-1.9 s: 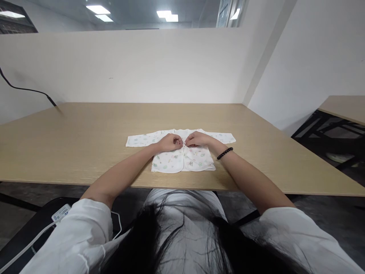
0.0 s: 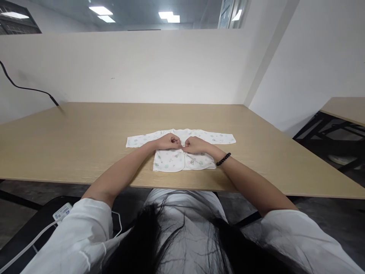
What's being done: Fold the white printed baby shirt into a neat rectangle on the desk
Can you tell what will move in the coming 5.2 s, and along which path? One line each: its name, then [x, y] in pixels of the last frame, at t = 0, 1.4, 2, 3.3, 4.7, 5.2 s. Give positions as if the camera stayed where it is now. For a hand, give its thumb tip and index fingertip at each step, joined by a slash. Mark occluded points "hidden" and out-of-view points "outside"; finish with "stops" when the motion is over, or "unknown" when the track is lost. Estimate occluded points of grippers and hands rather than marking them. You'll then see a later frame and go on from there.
white printed baby shirt: [182, 153] [182, 156] [183, 155] [183, 149] [187, 144] [187, 144]
left hand: [183, 149]/[176, 150] [182, 155]/[177, 155] [180, 156]/[180, 156] [160, 138]/[156, 135] [141, 143]/[140, 134] [143, 135]/[139, 129]
right hand: [183, 152]/[191, 150] [185, 156]/[188, 156] [185, 157]/[188, 155] [209, 139]/[210, 134] unknown

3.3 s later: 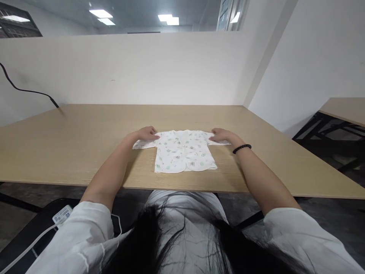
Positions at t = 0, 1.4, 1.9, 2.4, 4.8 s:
white printed baby shirt: [184, 150] [187, 145] [187, 145] [186, 145] [183, 141]
left hand: [160, 139]/[156, 136] [142, 144]/[140, 135] [143, 136]/[139, 130] [138, 138]/[137, 139] [139, 136]/[138, 136]

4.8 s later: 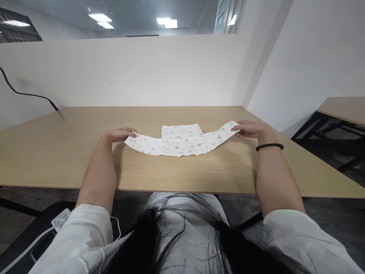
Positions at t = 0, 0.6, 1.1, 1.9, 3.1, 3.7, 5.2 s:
white printed baby shirt: [182, 142] [182, 148] [182, 148] [179, 147] [188, 177] [186, 163] [183, 168]
left hand: [138, 139]/[137, 139] [133, 131]/[132, 127] [150, 122]/[164, 120] [171, 169]/[167, 147] [157, 182]/[165, 179] [163, 163]/[163, 157] [155, 191]/[163, 177]
right hand: [229, 132]/[230, 132] [211, 134]/[200, 120] [199, 134]/[194, 130] [190, 157]/[188, 157] [223, 190]/[209, 182] [214, 162]/[213, 158] [210, 194]/[205, 173]

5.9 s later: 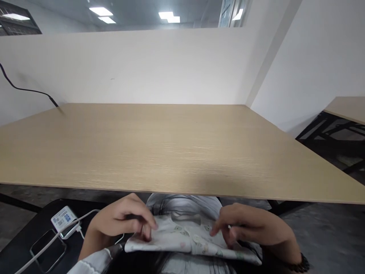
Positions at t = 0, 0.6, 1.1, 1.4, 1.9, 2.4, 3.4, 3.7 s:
white printed baby shirt: [187, 236] [190, 238] [184, 227] [188, 213] [192, 213] [183, 211] [187, 213] [183, 216]
right hand: [227, 238]/[210, 238] [192, 217]/[193, 221] [218, 234]/[216, 241] [275, 242]/[251, 232] [216, 182]/[215, 179] [194, 203]/[192, 206] [189, 205]/[190, 207] [186, 231]/[186, 231]

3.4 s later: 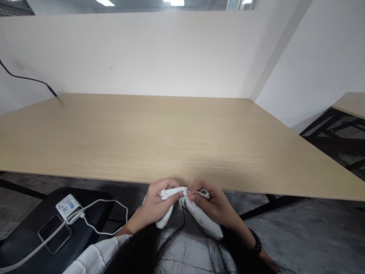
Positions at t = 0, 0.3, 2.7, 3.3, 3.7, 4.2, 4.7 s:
white printed baby shirt: [187, 204] [183, 207] [182, 159] [186, 157] stops
left hand: [183, 192]/[178, 194] [184, 200]/[179, 201] [159, 137]/[149, 135] [181, 135]/[177, 136] [185, 137]/[183, 135] [183, 142]/[184, 139] [182, 142]/[183, 141]
right hand: [190, 197]/[190, 199] [186, 222]/[186, 221] unknown

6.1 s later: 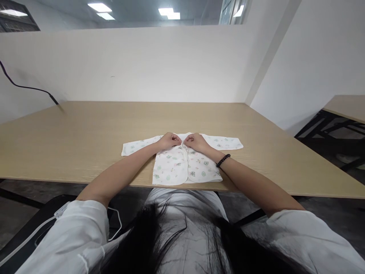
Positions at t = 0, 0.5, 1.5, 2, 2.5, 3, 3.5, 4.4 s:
left hand: [182, 144]/[181, 146] [180, 145]/[179, 146] [185, 153]/[183, 153] [186, 154]/[182, 154] [184, 153]/[180, 155] [184, 152]/[178, 152] [185, 160]/[180, 160] [185, 163]/[182, 162]
right hand: [186, 145]/[185, 146] [185, 143]/[186, 145] [189, 153]/[191, 153] [188, 152]/[188, 154] [188, 154]/[188, 154] [187, 154]/[192, 152] [188, 164]/[194, 162] [188, 164]/[189, 165]

